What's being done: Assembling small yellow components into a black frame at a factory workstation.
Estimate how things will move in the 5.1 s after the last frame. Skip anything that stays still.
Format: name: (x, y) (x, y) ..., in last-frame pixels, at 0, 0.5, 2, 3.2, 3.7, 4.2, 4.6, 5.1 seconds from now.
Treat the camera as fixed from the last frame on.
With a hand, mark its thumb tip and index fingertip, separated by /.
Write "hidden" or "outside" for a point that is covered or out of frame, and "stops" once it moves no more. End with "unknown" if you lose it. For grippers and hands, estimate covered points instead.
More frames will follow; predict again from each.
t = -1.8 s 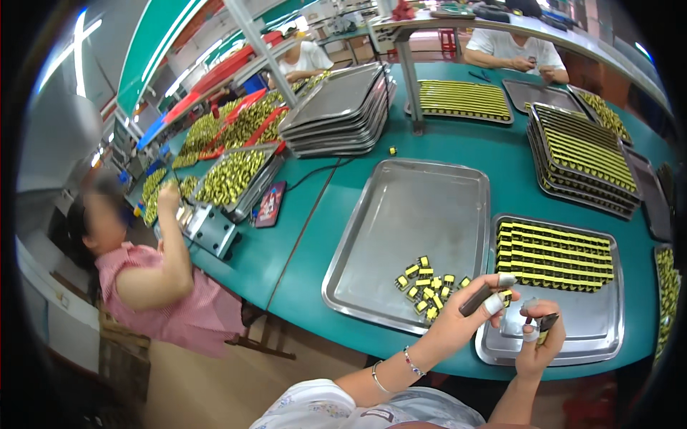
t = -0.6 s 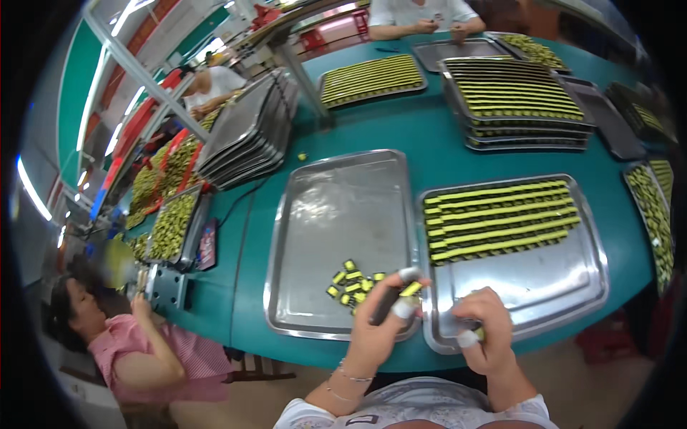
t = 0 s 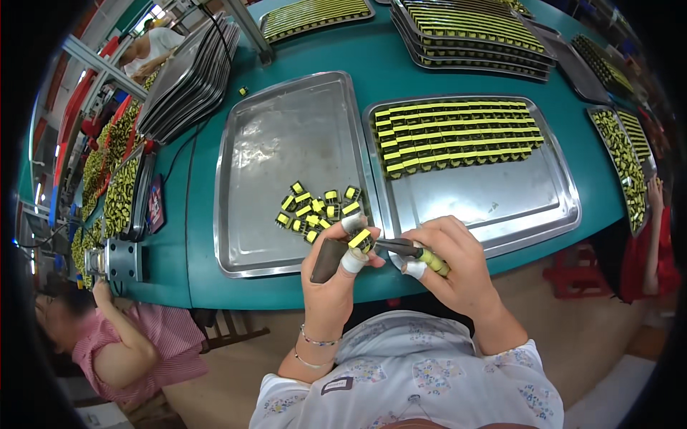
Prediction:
pliers with yellow-green handles: (413, 251) (410, 261) (392, 260) (411, 250) (414, 252) (408, 271) (398, 281) (402, 278)
dark flat metal plate: (327, 261) (331, 277) (326, 276) (346, 282) (343, 282) (344, 277) (345, 284) (358, 288)
small yellow and black component: (361, 240) (361, 252) (351, 255) (385, 269) (388, 270) (374, 275) (371, 276) (376, 284)
left hand: (360, 251)/(356, 220) (374, 268)/(353, 237) (359, 264)/(340, 242) (368, 264)/(373, 234) (364, 266)/(366, 238) (282, 281)/(340, 212) (289, 297)/(345, 211) (307, 315)/(361, 214)
right hand: (410, 266)/(413, 239) (415, 272)/(410, 249) (400, 276)/(408, 257) (395, 273)/(380, 253) (401, 277)/(383, 257) (380, 289)/(376, 263) (377, 287)/(374, 263) (391, 293)/(381, 270)

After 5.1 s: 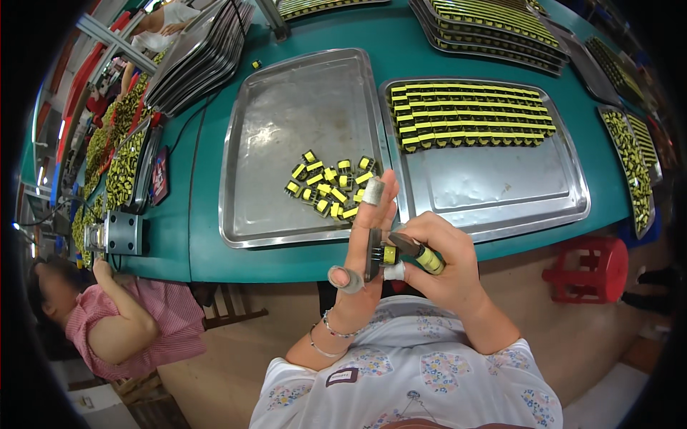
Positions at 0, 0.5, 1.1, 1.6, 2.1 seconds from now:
pliers with yellow-green handles: (416, 250) (422, 249) (411, 253) (398, 257) (397, 271)
dark flat metal plate: (374, 253) (384, 254) (377, 234) (380, 220) hidden
left hand: (319, 278)/(377, 180) (356, 295)/(379, 177) (380, 235)/(391, 187) (360, 219)/(385, 196) (381, 238)/(394, 208)
right hand: (404, 266)/(396, 239) (409, 260)/(400, 242) (402, 259)/(393, 238) (391, 259)/(378, 245) (392, 270)/(383, 259)

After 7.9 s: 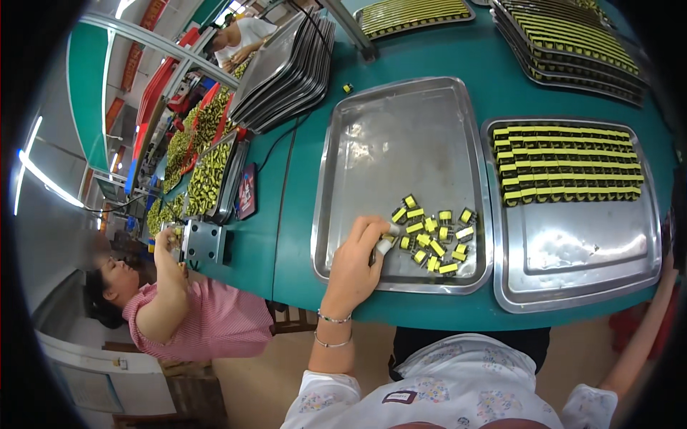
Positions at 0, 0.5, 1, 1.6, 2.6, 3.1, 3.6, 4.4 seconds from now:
pliers with yellow-green handles: hidden (666, 233) (666, 279) (523, 296) (502, 319) (513, 330) (515, 321) (527, 293)
dark flat metal plate: (374, 255) (375, 256) (350, 245) (436, 245) (409, 271) (146, 182) (276, 260) (415, 300)
small yellow and black component: (389, 238) (392, 240) (375, 234) (473, 239) (445, 256) (158, 164) (302, 230) (445, 276)
left hand: (378, 247)/(386, 229) (389, 247)/(392, 231) (370, 234)/(370, 221) (458, 230)/(479, 210) (438, 265)/(440, 227) (147, 164)/(151, 155) (297, 243)/(290, 213) (447, 291)/(439, 253)

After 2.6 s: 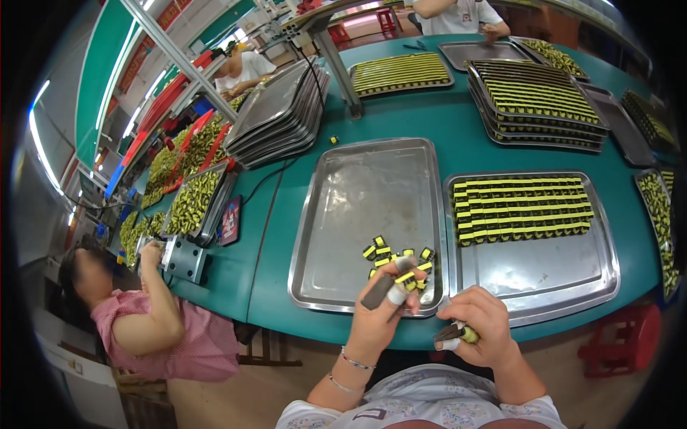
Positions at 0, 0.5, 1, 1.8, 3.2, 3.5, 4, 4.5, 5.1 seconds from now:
pliers with yellow-green handles: (457, 331) (468, 341) (469, 333) (479, 312) (453, 320) (454, 316) (451, 317) (453, 321) (466, 310)
dark flat metal plate: (377, 292) (148, 185) (266, 273) (381, 317) (386, 329) (383, 323) (386, 328) (387, 328) (380, 317)
small yellow and black component: (407, 281) (162, 172) (291, 250) (406, 298) (414, 312) (415, 310) (415, 312) (415, 312) (412, 306)
left hand: (401, 287)/(404, 258) (153, 169)/(157, 162) (286, 260)/(283, 236) (409, 308)/(402, 280) (416, 322)/(410, 299) (411, 317)/(413, 294) (414, 320)/(409, 295) (416, 320)/(410, 299) (405, 309)/(410, 288)
right hand: (431, 345)/(445, 314) (440, 352)/(452, 326) (439, 350)/(453, 320) (457, 325)/(464, 301) (458, 328)/(456, 309) (457, 325)/(457, 306) (457, 326)/(454, 309) (459, 329)/(458, 312) (458, 320)/(464, 304)

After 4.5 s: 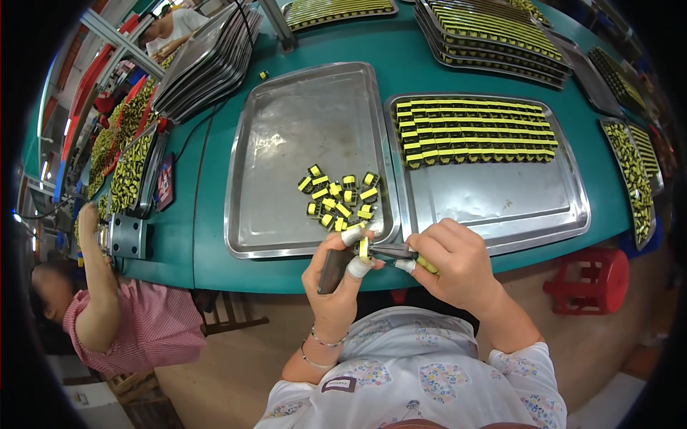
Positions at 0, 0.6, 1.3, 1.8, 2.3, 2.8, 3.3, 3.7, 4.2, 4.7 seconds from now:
pliers with yellow-green handles: (410, 255) (423, 242) (402, 247) (406, 225) (441, 198) (440, 208) (440, 227) (417, 257) (420, 261) (415, 264)
dark flat metal plate: (334, 270) (323, 259) (323, 262) (331, 235) (342, 237) (360, 242) (352, 240) (339, 270) (350, 270) (356, 271)
small yellow and black component: (364, 248) (359, 241) (358, 241) (366, 221) (359, 207) (370, 209) (381, 219) (372, 251) (382, 254) (390, 258)
left hand: (366, 258)/(355, 233) (351, 245)/(354, 220) (345, 241)/(353, 218) (354, 225)/(365, 204) (359, 214)/(350, 188) (375, 218)/(356, 196) (375, 230)/(370, 205) (364, 259)/(371, 232) (374, 264)/(382, 233) (385, 264)/(388, 237)
right hand: (418, 264)/(414, 244) (415, 253)/(420, 234) (413, 260)/(404, 238) (422, 242)/(416, 218) (450, 216)/(448, 188) (451, 227)/(451, 195) (450, 243)/(439, 217) (435, 264)/(418, 240) (439, 268)/(428, 245) (437, 270)/(430, 251)

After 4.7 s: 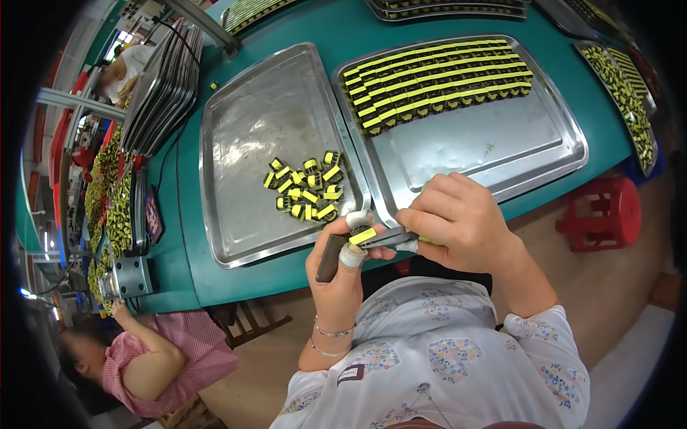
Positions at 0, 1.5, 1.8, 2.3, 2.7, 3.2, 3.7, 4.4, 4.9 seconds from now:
pliers with yellow-green handles: (395, 237) (395, 236) (409, 224) (372, 221) (365, 220) (381, 224) (368, 260) (381, 248) (396, 249)
dark flat metal plate: (330, 258) (324, 265) (318, 260) (311, 269) (310, 269) (297, 258) (309, 267) (324, 262) hidden
small yellow and black component: (363, 237) (346, 234) (345, 232) (343, 245) (343, 245) (345, 246) (333, 257) (348, 252) (355, 252)
left hand: (355, 246)/(359, 214) (362, 243)/(332, 227) (351, 244)/(331, 214) (315, 247)/(320, 207) (320, 249)/(321, 217) (239, 268)/(281, 200) (251, 292)/(295, 191) (282, 287)/(311, 184) (333, 226)/(360, 171)
right hand: (423, 238)/(407, 220) (412, 246)/(401, 224) (402, 243)/(395, 219) (354, 252)/(338, 229) (350, 255)/(334, 230) (350, 264)/(344, 228) (365, 267)/(333, 246) (366, 258)/(356, 245) (398, 244)/(366, 238)

